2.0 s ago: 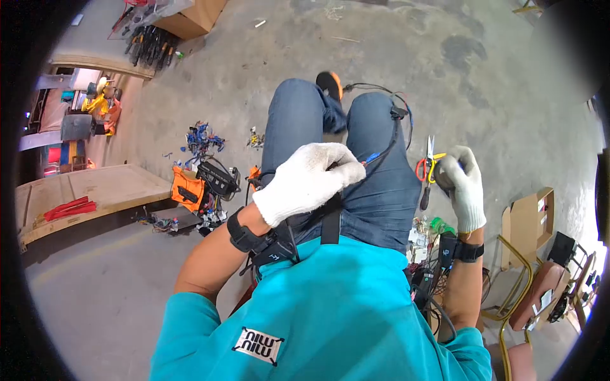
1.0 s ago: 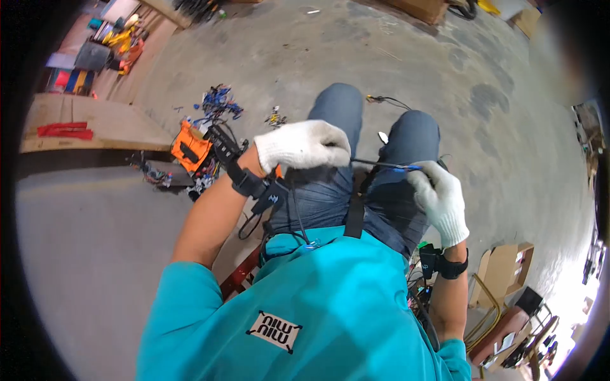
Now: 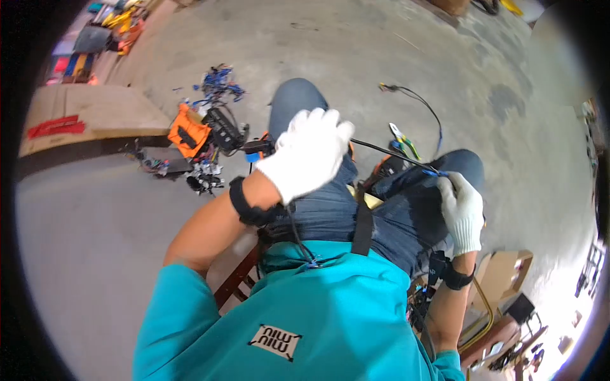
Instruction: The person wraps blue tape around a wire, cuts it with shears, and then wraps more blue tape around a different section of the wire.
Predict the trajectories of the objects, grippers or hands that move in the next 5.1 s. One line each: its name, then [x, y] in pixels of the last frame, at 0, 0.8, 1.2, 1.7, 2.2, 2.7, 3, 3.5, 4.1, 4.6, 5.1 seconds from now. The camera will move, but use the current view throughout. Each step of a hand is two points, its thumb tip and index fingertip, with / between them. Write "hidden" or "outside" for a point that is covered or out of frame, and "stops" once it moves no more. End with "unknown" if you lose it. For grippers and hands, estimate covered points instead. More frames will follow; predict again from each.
black cable with blue-taped splice: [431, 172] [430, 171] [419, 181] [425, 185] [425, 189] [421, 191] [421, 191] [419, 187] [328, 141] stops
roll of blue tape: hidden hidden hidden hidden hidden hidden [453, 219] [451, 203] [429, 192] [409, 180] [403, 179]
left hand: [339, 151]/[343, 134] [409, 174]/[420, 163] [396, 186]/[403, 176] [409, 183]/[401, 181] [409, 190]/[400, 193] [408, 189]/[401, 186] [400, 190]/[400, 182] [403, 178]/[405, 165] [411, 200]/[437, 182] [404, 186]/[405, 172] [389, 202]/[398, 184]
right hand: [443, 181]/[446, 179] [434, 180]/[437, 175] [424, 189]/[429, 180] [429, 193]/[431, 185] [429, 196]/[431, 187] [435, 196]/[438, 184] [463, 192]/[462, 181] [474, 187]/[466, 165] [458, 174]/[439, 155] [426, 197]/[420, 177] [415, 197]/[424, 187]

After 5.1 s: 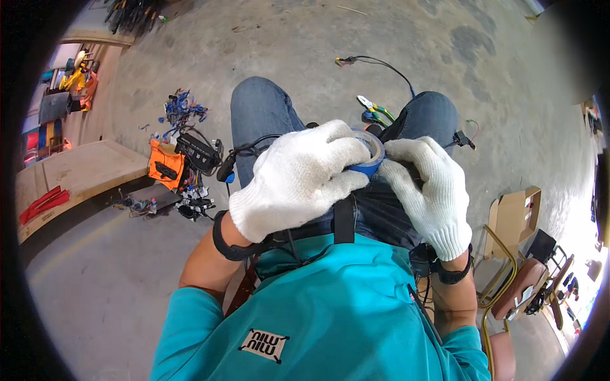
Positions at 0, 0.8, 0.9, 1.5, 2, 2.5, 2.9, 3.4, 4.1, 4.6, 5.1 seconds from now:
black cable with blue-taped splice: [259, 141] [259, 141] [259, 141] [259, 141] [259, 141] [396, 150] [396, 151] [402, 151] [403, 150] [401, 151] [398, 150]
roll of blue tape: [365, 152] [372, 165] [372, 167] [360, 175] [367, 190] [388, 188] [394, 183] [390, 184] [387, 188] [382, 179] [402, 176]
left hand: [356, 182]/[360, 159] [360, 194]/[365, 168] [357, 195]/[360, 168] [352, 205]/[345, 177] [352, 195]/[358, 189] [349, 161]/[352, 146] [373, 148]/[368, 138] [382, 170]/[378, 158] [380, 163]/[376, 157] [374, 155]/[373, 150] [366, 136]/[362, 123]
right hand: [385, 168]/[392, 154] [398, 176]/[394, 174] [399, 177]/[393, 177] [417, 165]/[399, 164] [371, 223]/[369, 192] [383, 213]/[387, 197] [386, 203]/[392, 192] [379, 208]/[394, 192] [375, 212]/[393, 196] [372, 197]/[387, 194] [398, 197]/[399, 191]

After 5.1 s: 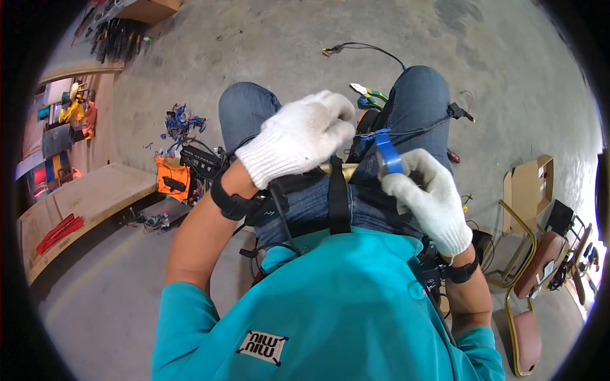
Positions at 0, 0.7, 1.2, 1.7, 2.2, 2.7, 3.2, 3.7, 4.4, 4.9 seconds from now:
roll of blue tape: [389, 159] [370, 158] [359, 159] [357, 157] [357, 157] [358, 157] [355, 154] [354, 154] [354, 156] [354, 149]
left hand: [344, 122]/[341, 109] [350, 134]/[351, 140] [354, 134]/[351, 137] [350, 133]/[348, 133] [347, 133]/[354, 128] [342, 140]/[349, 132] [339, 134]/[344, 128] [345, 130]/[346, 128] [351, 132]/[350, 135] [350, 131]/[350, 127]
right hand: [387, 182]/[389, 176] [371, 182]/[369, 175] [358, 181]/[358, 175] [356, 181]/[356, 174] [357, 181]/[358, 173] [357, 180]/[359, 172] [355, 175]/[355, 170] [354, 173]/[354, 161] [359, 169]/[355, 151] [357, 166]/[357, 149]

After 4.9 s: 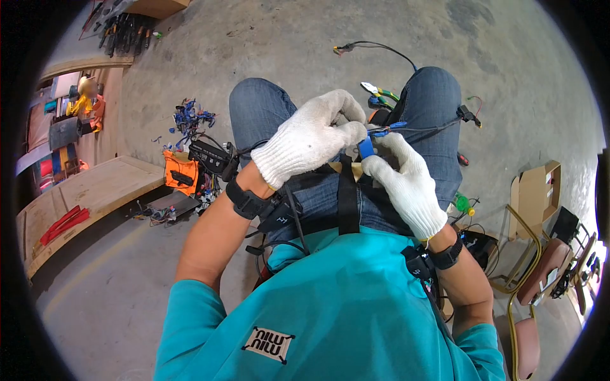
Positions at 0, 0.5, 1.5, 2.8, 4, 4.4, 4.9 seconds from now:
black cable with blue-taped splice: [391, 128] [387, 130] [395, 143] [361, 134] [391, 126] [391, 134] [391, 135]
roll of blue tape: [365, 149] [365, 139] [364, 123] [382, 131] [371, 141] [371, 116] [368, 116]
left hand: [362, 130]/[361, 126] [363, 135]/[353, 127] [362, 151]/[355, 147] [351, 130]/[352, 133] [363, 130]/[357, 136] [366, 137]/[358, 146] [365, 147]/[359, 143]
right hand: [367, 166]/[368, 148] [365, 156]/[363, 142] [379, 136]/[374, 107] [381, 139]/[387, 111] [377, 156]/[376, 150] [377, 145]/[373, 123] [388, 140]/[381, 108]

